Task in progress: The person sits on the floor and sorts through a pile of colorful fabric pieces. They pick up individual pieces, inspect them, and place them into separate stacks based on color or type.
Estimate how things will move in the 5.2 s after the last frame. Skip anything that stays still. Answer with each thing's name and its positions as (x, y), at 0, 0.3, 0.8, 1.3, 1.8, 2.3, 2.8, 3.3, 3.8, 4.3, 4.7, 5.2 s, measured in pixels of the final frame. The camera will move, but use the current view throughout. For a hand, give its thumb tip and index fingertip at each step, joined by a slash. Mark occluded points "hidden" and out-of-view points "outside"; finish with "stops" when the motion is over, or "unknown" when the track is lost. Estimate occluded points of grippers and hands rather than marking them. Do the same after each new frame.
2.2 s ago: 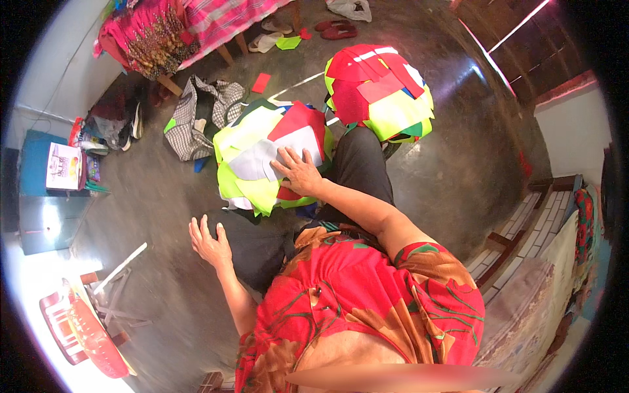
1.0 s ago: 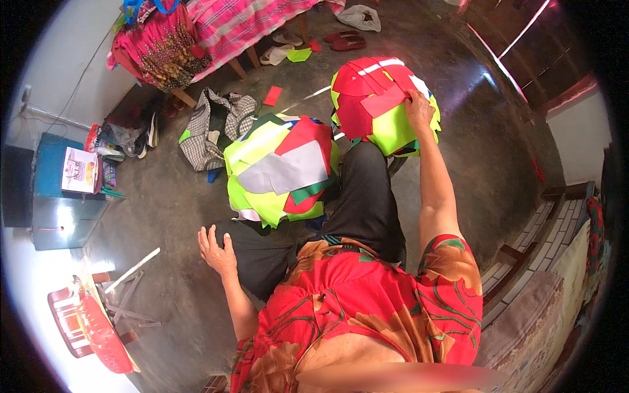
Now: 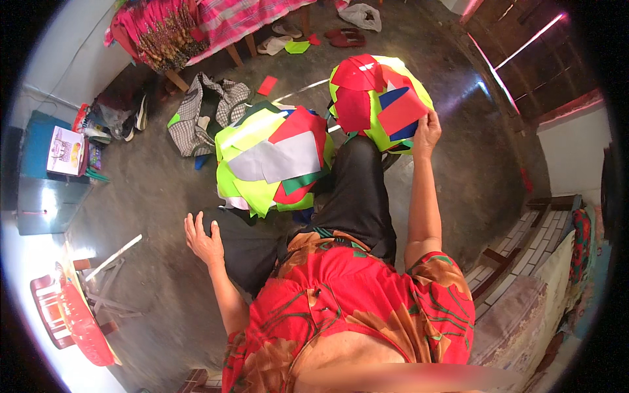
long red fabric strip: hidden hidden hidden (264, 253) (268, 202) (195, 142) (233, 170) (235, 173) (229, 173) stops
light red rectangular fabric piece: (402, 111) (415, 106) (344, 155) (322, 204) (351, 173) (350, 170) (349, 169) (346, 168) (341, 167) (332, 184) (335, 181) (310, 168)
blue fabric piece: (396, 102) (410, 97) (324, 150) (303, 210) (335, 167) (334, 163) (332, 162) (330, 160) (323, 160) (354, 189) (358, 187) (327, 196)
left hand: (214, 224)/(200, 213) (213, 226)/(200, 216) (220, 216)/(205, 207) (301, 212)/(313, 194) (268, 199)/(274, 186) (208, 144)/(196, 126) (244, 184)/(233, 175) (250, 194)/(235, 183) (262, 182)/(254, 174) (321, 180)/(331, 157) (318, 185)/(330, 168) (296, 167)/(299, 166)
right hand: (421, 111)/(422, 107) (434, 101)/(428, 91) (356, 131)/(339, 123) (317, 181)/(313, 178) (358, 156)/(344, 150) (356, 156)/(344, 149) (355, 154)/(342, 148) (355, 157)/(341, 148) (350, 156)/(336, 149) (338, 163)/(326, 164) (340, 161)/(329, 161) (327, 176)/(327, 177)

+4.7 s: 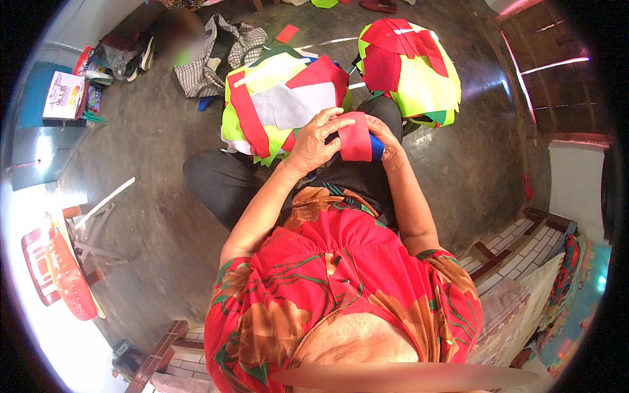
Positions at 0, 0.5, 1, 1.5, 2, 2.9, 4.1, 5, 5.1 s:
light red rectangular fabric piece: (355, 138) (332, 118) (278, 119) (255, 101) (248, 75) (255, 91) stops
blue fabric piece: (376, 148) (344, 151) (348, 151) (348, 149) (347, 149) (341, 145) (281, 123) stops
white fabric piece: (375, 154) (376, 156) (376, 155) (375, 155) (375, 154) (371, 154) (351, 152) stops
left hand: (336, 138)/(352, 123) (316, 115)/(320, 115) (262, 103)/(268, 99) (261, 103)/(256, 95) (254, 79)/(247, 58) (294, 131)/(286, 122) (271, 127)/(268, 123) (282, 140)/(268, 129) (309, 148)/(300, 134)
right hand: (362, 118)/(349, 116) (347, 131)/(345, 132) (349, 129)/(346, 131) (349, 128)/(346, 129) (348, 127)/(345, 128) (351, 120)/(343, 126) (350, 125)/(345, 126) (348, 129)/(344, 126) (347, 130)/(343, 125)

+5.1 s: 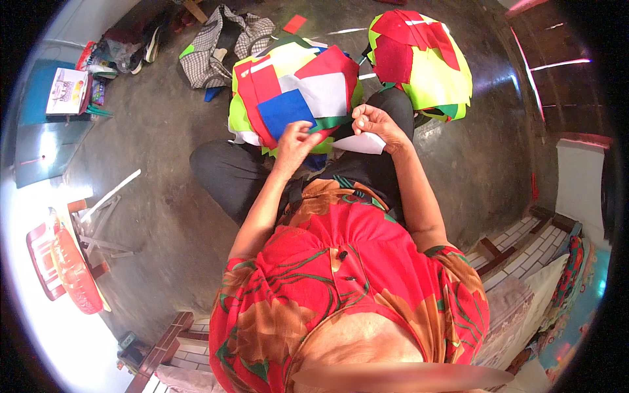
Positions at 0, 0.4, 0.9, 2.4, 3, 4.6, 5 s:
white fabric piece: (362, 143) (358, 140) (288, 57) stops
red angular fabric piece: (445, 48) (445, 48) (445, 48) (445, 48) (445, 48) (370, 113) (371, 111)
left hand: (319, 139)/(310, 125) (350, 149)/(344, 149) (287, 65)/(282, 54) (292, 104)/(282, 88) (297, 116)/(288, 91) (306, 109)/(291, 85) (365, 119)/(356, 88)
right hand: (358, 122)/(355, 117) (364, 112)/(356, 113) (364, 106)/(351, 108) (358, 110)/(346, 110) (378, 103)/(367, 100) (376, 104)/(371, 96) (378, 106)/(369, 88)

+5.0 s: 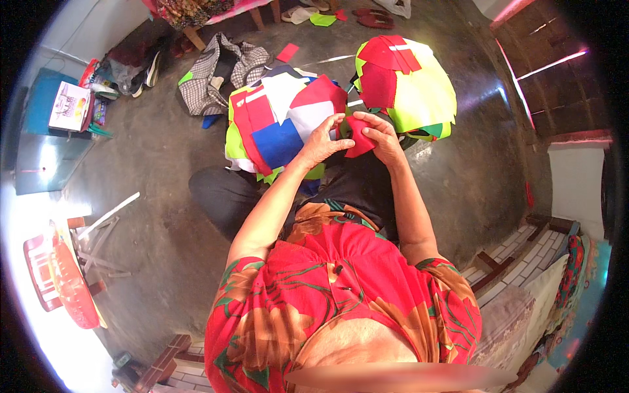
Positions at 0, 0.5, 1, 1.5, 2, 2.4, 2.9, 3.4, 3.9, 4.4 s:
red angular fabric piece: (358, 137) (349, 138) (300, 84) (307, 95) stops
left hand: (353, 145)/(344, 115) (339, 143)/(341, 136) (289, 77)/(290, 74) (308, 103)/(298, 98) (313, 102)/(294, 83) (308, 98)/(301, 90) (306, 112)/(302, 94) (311, 133)/(304, 107) stops
right hand: (364, 131)/(356, 115) (367, 126)/(360, 112) (367, 125)/(357, 112) (363, 126)/(353, 115) (363, 125)/(353, 114) (362, 126)/(352, 114) (360, 127)/(351, 115) (399, 79)/(402, 65) (399, 73)/(405, 57) (412, 63)/(412, 65)

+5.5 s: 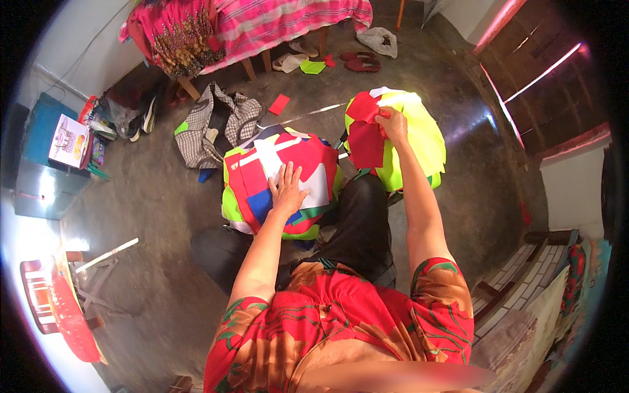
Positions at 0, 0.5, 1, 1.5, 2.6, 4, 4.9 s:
red fabric piece: (366, 108) (379, 111) (358, 194) (338, 193) stops
small red fabric scraps: (384, 120) (395, 126) (378, 207) (360, 208) stops
right hand: (376, 118)/(382, 112) (395, 110)/(396, 109) (371, 176)/(364, 169) (352, 181)/(349, 177) (351, 180)/(348, 175) (349, 181)/(347, 176) (346, 181)/(343, 177)

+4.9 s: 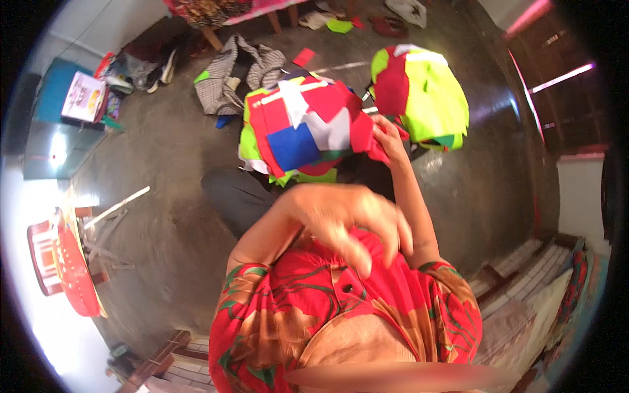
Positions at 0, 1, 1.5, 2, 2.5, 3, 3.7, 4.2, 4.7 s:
red fabric piece: (362, 133) (356, 140) (307, 122) (292, 124) (293, 123) (287, 109) (287, 86) (292, 103) (293, 106)
left hand: (366, 271)/(379, 260) (358, 143)/(359, 137) (306, 117)/(303, 107) (289, 144)/(276, 133) (292, 145)/(286, 129) (283, 116)/(283, 101) (291, 94)/(291, 90) (288, 115)/(288, 103) (283, 117)/(286, 113)

